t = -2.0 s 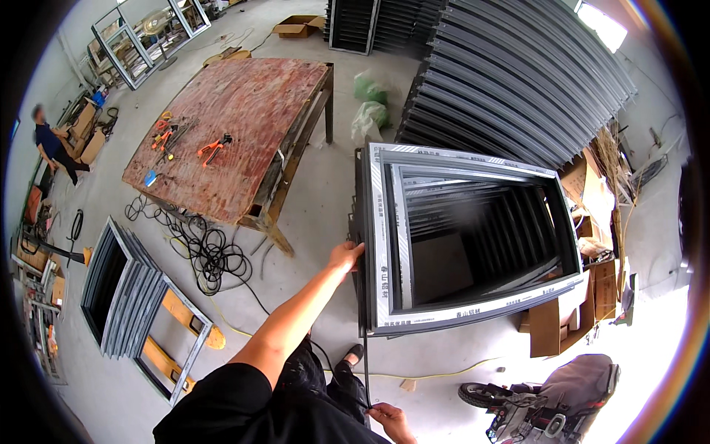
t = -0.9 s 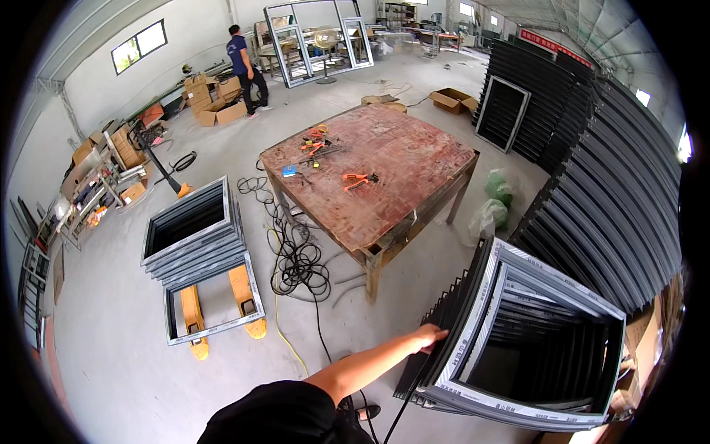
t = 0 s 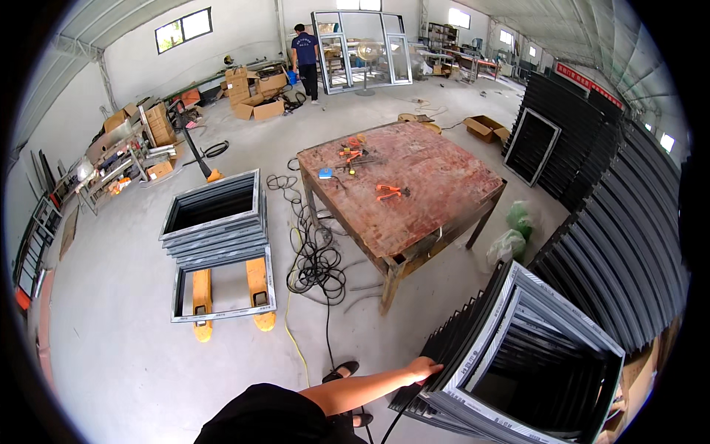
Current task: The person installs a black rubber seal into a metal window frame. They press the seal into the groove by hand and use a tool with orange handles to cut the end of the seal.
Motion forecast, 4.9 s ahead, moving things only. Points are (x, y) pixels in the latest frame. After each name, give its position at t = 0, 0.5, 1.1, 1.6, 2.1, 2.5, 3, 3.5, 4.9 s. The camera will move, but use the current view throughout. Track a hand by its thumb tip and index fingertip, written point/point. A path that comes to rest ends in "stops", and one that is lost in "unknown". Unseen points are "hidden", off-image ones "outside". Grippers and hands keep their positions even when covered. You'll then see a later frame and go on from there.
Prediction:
dark metal window frame with white tape: (527, 361) (527, 361) (527, 361) (527, 361) (536, 348) (529, 323) (516, 277) (519, 279) (523, 314)
long black rubber seal: (399, 415) (416, 399) (401, 407) (400, 403) (383, 360) (418, 319) (400, 274) (411, 267) (434, 229)
orange-handled cutting pliers: (392, 192) (392, 192) (392, 192) (392, 192) (392, 192) (392, 192) (392, 192) (392, 192) (440, 257)
left hand: (442, 367)/(436, 376) (423, 385)/(419, 390) (422, 385)/(417, 392) (425, 380)/(416, 388) (427, 360)/(422, 369) (452, 280)/(447, 287) (441, 275)/(438, 290) (402, 286)/(392, 295) (434, 236)/(434, 246)
right hand: outside outside outside/(378, 440) (437, 431)/(440, 424) (496, 389)/(497, 399) (495, 323)/(493, 336) (503, 301)/(500, 318) (501, 302)/(499, 314) (439, 234)/(464, 236)

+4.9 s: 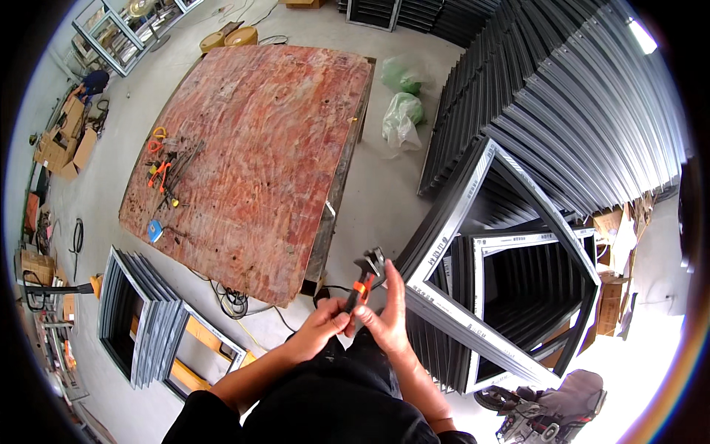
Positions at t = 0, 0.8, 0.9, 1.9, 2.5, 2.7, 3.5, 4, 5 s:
long black rubber seal: (338, 289) (377, 289) (378, 288) (377, 289) (379, 286) (378, 287) (377, 289) (379, 290) (373, 306)
orange-handled cutting pliers: (363, 284) (423, 359) (419, 359) (390, 325) (387, 327) (385, 326) (392, 344) (257, 241) (246, 245)
left hand: (348, 316)/(355, 313) (373, 289)/(374, 295) (373, 289)/(375, 295) (374, 291)/(373, 291) (374, 287)/(369, 286) (372, 288)/(367, 286) (373, 292)/(369, 289) (377, 289)/(376, 295) (384, 283)/(380, 288)
right hand: (354, 310)/(387, 269) (421, 362)/(408, 352) (421, 366)/(408, 353) (381, 323)/(382, 312) (377, 321)/(383, 318) (376, 318)/(380, 314) (382, 337)/(383, 335) (273, 261)/(285, 227) (374, 321)/(374, 331)

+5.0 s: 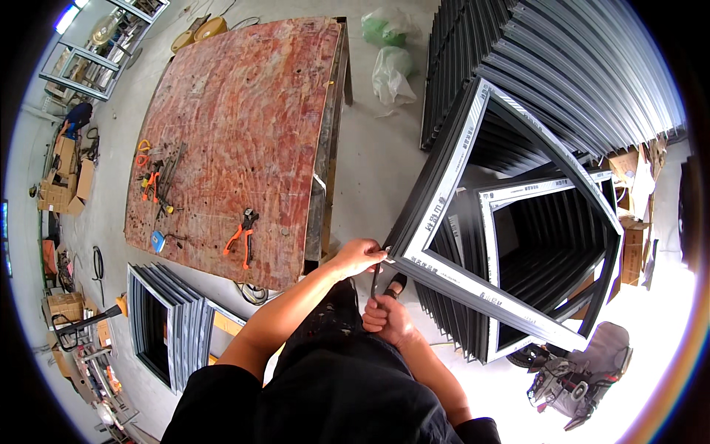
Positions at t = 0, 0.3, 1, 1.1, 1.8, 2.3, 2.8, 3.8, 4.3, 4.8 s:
dark metal window frame with white tape: (504, 220) (504, 220) (504, 220) (504, 220) (507, 221) (486, 198) (512, 216) (518, 223) stops
long black rubber seal: (375, 280) (368, 276) (393, 269) (392, 270) (400, 272) (396, 265) (462, 287) (471, 243) (462, 257) (464, 262)
left hand: (384, 254)/(381, 259) (383, 251)/(382, 257) (375, 255)/(382, 261) (377, 259)/(384, 262) (391, 260)/(392, 263) (390, 252)/(390, 252) (386, 246)/(386, 242) (409, 147)/(413, 154) (400, 137)/(403, 143) (400, 141)/(408, 149)
right hand: (377, 296)/(378, 307) (370, 292)/(372, 304) (409, 285)/(412, 278) (410, 283)/(413, 275) (409, 284)/(412, 277) (547, 319)/(551, 308) (533, 311)/(536, 303) (510, 302)/(512, 297) (477, 324)/(488, 314) (489, 320)/(491, 317)

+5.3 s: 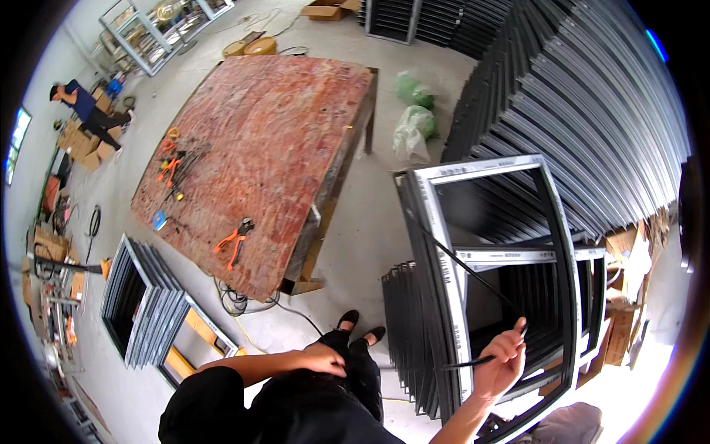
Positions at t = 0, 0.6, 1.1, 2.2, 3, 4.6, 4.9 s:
long black rubber seal: (477, 277) (433, 396) (514, 441) (353, 433) (331, 408) outside outside
left hand: (342, 370)/(342, 365) (457, 435)/outside unknown
right hand: (523, 345)/(522, 321) (475, 391)/(465, 365) outside/(414, 439) unknown

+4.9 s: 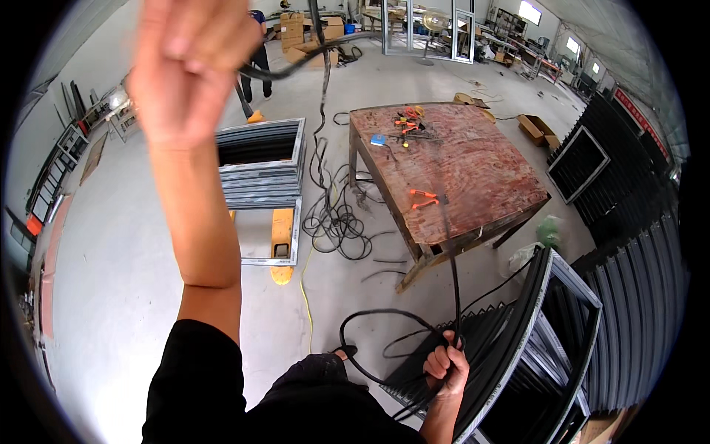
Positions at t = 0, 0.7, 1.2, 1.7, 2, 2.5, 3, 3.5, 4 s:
long black rubber seal: (444, 322) (419, 356) (415, 365) (416, 342) (429, 353) (415, 360) (422, 354) (406, 322) (374, 365)
left hand: (210, 15)/(241, 11) (401, 375)/(402, 385) (365, 288)/(373, 295) (379, 276)/(384, 267) (419, 412)/(425, 412) (419, 357)/(432, 360) (408, 365)/(411, 377) (328, 267)/(325, 269) (296, 266)/(319, 279)
right hand: (454, 350)/(448, 335) (439, 347)/(434, 348) (486, 429)/(484, 425) (472, 354)/(456, 352) (473, 338)/(467, 341) (444, 357)/(432, 352) (450, 359)/(447, 350) (509, 396)/(521, 374) (459, 364)/(460, 353)

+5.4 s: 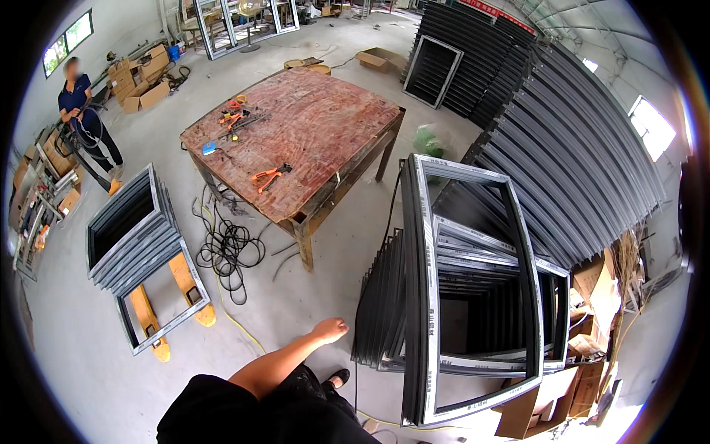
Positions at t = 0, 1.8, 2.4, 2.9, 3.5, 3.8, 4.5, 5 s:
long black rubber seal: (356, 388) (395, 199) (425, 242) (404, 193) (409, 198) (406, 198) (410, 199) (411, 204)
left hand: (347, 327)/(342, 330) (354, 300)/(359, 303) (434, 276)/(430, 285) (378, 235)/(377, 244) (400, 175)/(399, 186) (405, 180)/(404, 188) stops
right hand: (374, 419)/(377, 413) (385, 274)/(395, 269) (448, 298)/(455, 294) (447, 293)/(455, 293) (457, 286)/(460, 292) (455, 279)/(458, 287) (461, 284)/(463, 291) (458, 289)/(462, 295)

